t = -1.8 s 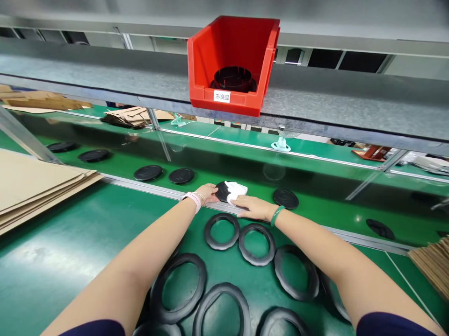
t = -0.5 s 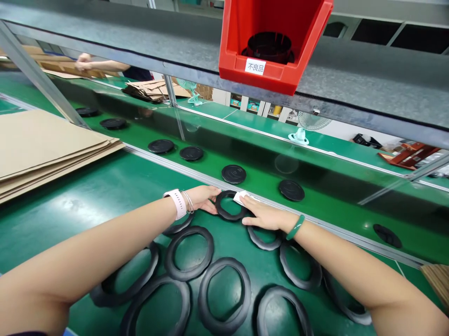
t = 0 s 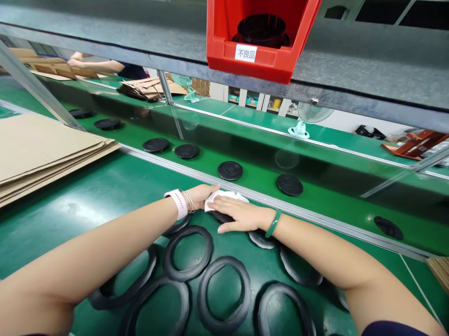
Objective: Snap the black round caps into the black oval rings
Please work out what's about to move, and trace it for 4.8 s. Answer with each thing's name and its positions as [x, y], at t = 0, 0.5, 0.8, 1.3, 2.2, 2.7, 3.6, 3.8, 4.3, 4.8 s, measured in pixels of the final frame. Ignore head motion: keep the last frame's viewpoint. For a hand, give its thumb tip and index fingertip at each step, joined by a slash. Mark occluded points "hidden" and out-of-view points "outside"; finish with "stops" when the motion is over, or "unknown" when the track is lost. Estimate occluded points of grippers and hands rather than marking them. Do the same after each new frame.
white wiping cloth: [223, 198] [232, 211] [250, 184] [274, 217] [274, 224] [275, 234] [296, 247] [304, 243] [313, 268] [319, 278]
black oval ring: [223, 211] [219, 203] [215, 203] [214, 198] stops
black oval ring: [264, 236] [264, 236] [264, 236] [269, 231] [269, 221] [267, 221] [263, 217] stops
black oval ring: [302, 264] [302, 264] [302, 264] [302, 264] [302, 264] [302, 264] [313, 253] [304, 255] [305, 253] [300, 252]
left hand: [225, 188]/[225, 196] [222, 186]/[221, 192] [218, 185]/[217, 188] [256, 241]/[253, 222] [258, 223]/[250, 222] [251, 215]/[248, 221] [309, 282]/[300, 255] [306, 278]/[285, 253] [300, 243]/[290, 252] [285, 239]/[284, 248]
right hand: [216, 236]/[206, 206] [242, 254]/[225, 227] [256, 201]/[248, 184] [295, 239]/[273, 220] [272, 284]/[264, 229] [276, 281]/[265, 240] [291, 291]/[281, 249] [297, 274]/[294, 230] [309, 314]/[308, 251] [329, 293]/[311, 289]

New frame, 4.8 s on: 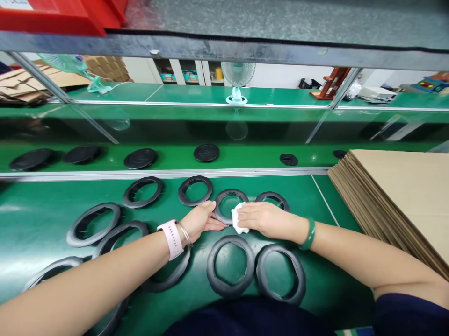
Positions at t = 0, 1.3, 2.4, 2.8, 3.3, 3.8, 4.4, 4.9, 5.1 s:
white wiping cloth: [239, 218] [249, 212] [273, 214] [297, 187] [290, 202] [224, 245] [232, 240] [215, 282] [191, 248]
right hand: [244, 225]/[236, 229] [260, 205]/[256, 216] [283, 212]/[274, 214] [303, 191]/[298, 190] [293, 199]/[285, 196] [237, 245]/[228, 251] [247, 258]/[231, 250] [225, 262]/[215, 268] [193, 249]/[184, 252]

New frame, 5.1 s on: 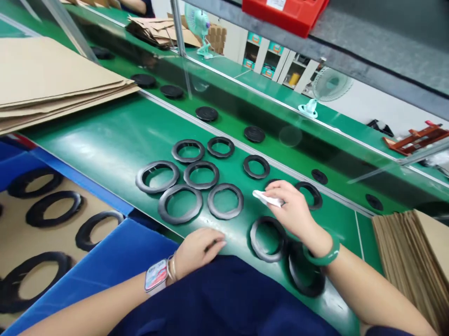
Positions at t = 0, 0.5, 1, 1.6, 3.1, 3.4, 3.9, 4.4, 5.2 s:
white wiping cloth: [267, 199] [211, 207] [247, 205] [236, 193] [162, 213] [186, 216] [175, 233] [207, 162] [214, 179]
black oval ring: [225, 201] [230, 203] [229, 207] [231, 207] [242, 204] stops
black oval ring: [180, 203] [180, 203] [180, 203] [180, 203] [170, 219] [167, 220] [168, 217] [185, 212] [185, 212]
left hand: [224, 241]/[225, 236] [225, 214]/[219, 213] [226, 214]/[214, 219] [226, 214]/[215, 219] [167, 230]/[168, 219] [165, 229]/[159, 228] [166, 225]/[159, 228] [185, 188]/[180, 173] [201, 183]/[195, 176]
right hand: [268, 200]/[261, 199] [206, 209]/[208, 209] [246, 185]/[247, 190] [228, 210]/[227, 186] [164, 227]/[149, 220] [195, 237]/[183, 206] [183, 258]/[170, 244] [215, 159]/[207, 162] [217, 207]/[212, 175]

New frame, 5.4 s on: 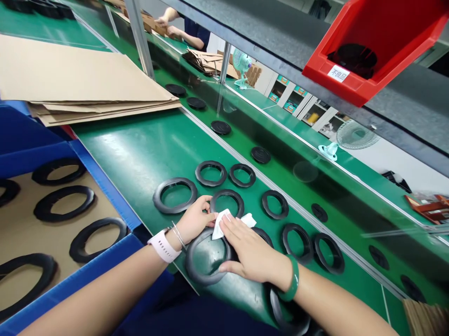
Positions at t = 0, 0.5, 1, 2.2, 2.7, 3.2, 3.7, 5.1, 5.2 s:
white wiping cloth: [226, 224] [224, 203] [238, 201] [236, 217] [232, 199] [235, 201] [252, 167] [238, 178] [237, 179]
black oval ring: [227, 206] [224, 211] [228, 210] [227, 210] [231, 206] [230, 217] stops
left hand: [221, 213]/[216, 201] [220, 205]/[216, 202] [219, 202]/[218, 201] [217, 208]/[215, 201] [215, 205]/[215, 203] [220, 214]/[220, 208] [244, 161]/[242, 159] [240, 163]/[238, 163] [238, 167]/[236, 166]
right hand: [220, 273]/[221, 222] [218, 222]/[223, 196] [252, 199]/[243, 197] [236, 216]/[239, 220] [226, 196]/[229, 197] [231, 197]/[232, 199] [254, 162]/[252, 162] [241, 176]/[237, 174] [237, 179]/[235, 177]

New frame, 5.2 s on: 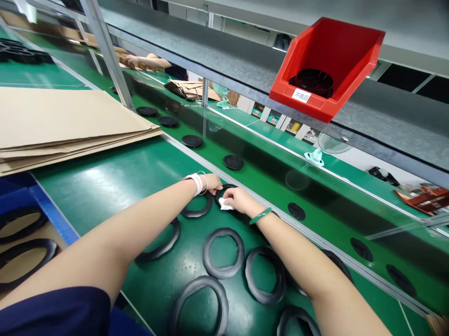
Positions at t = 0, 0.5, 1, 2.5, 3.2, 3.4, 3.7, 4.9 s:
white wiping cloth: [226, 203] [236, 200] [185, 191] [179, 199] [211, 184] [184, 206] [211, 190] [179, 179]
black oval ring: [227, 196] [258, 196] stops
black oval ring: [196, 203] [196, 203] [192, 205] [185, 195] [189, 196] stops
left hand: [226, 188]/[225, 187] [194, 184]/[192, 185] [181, 204]/[183, 198] [179, 182]/[178, 190] [182, 183]/[175, 187] stops
right hand: [226, 203]/[223, 201] [238, 197]/[235, 198] [185, 193]/[179, 191] [180, 199]/[175, 197] [209, 188]/[204, 191] [185, 206]/[180, 207] [209, 190]/[205, 193] [182, 184]/[183, 183]

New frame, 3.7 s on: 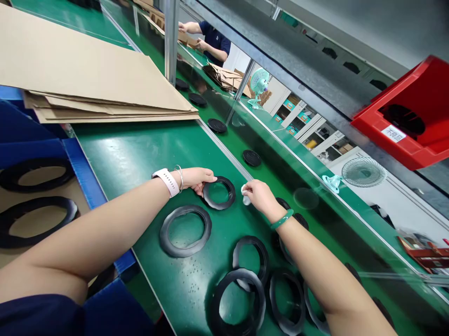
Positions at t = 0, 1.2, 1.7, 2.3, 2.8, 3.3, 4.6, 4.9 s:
white wiping cloth: [246, 194] [217, 175] [232, 207] [190, 216] [215, 235] [217, 209] hidden [224, 194]
black oval ring: [218, 193] [218, 194] [232, 182] stops
black oval ring: [185, 231] [185, 231] [201, 231] [203, 235] [207, 232] [207, 230] hidden [216, 241]
left hand: [222, 181]/[210, 181] [223, 181]/[213, 184] [207, 215]/[209, 210] [214, 209]/[212, 211] [213, 217]/[217, 217] [212, 215]/[212, 213] unknown
right hand: [243, 193]/[240, 196] [218, 180]/[221, 179] [232, 209]/[232, 210] [189, 224]/[185, 223] [217, 252]/[212, 264] [217, 212]/[216, 210] unknown

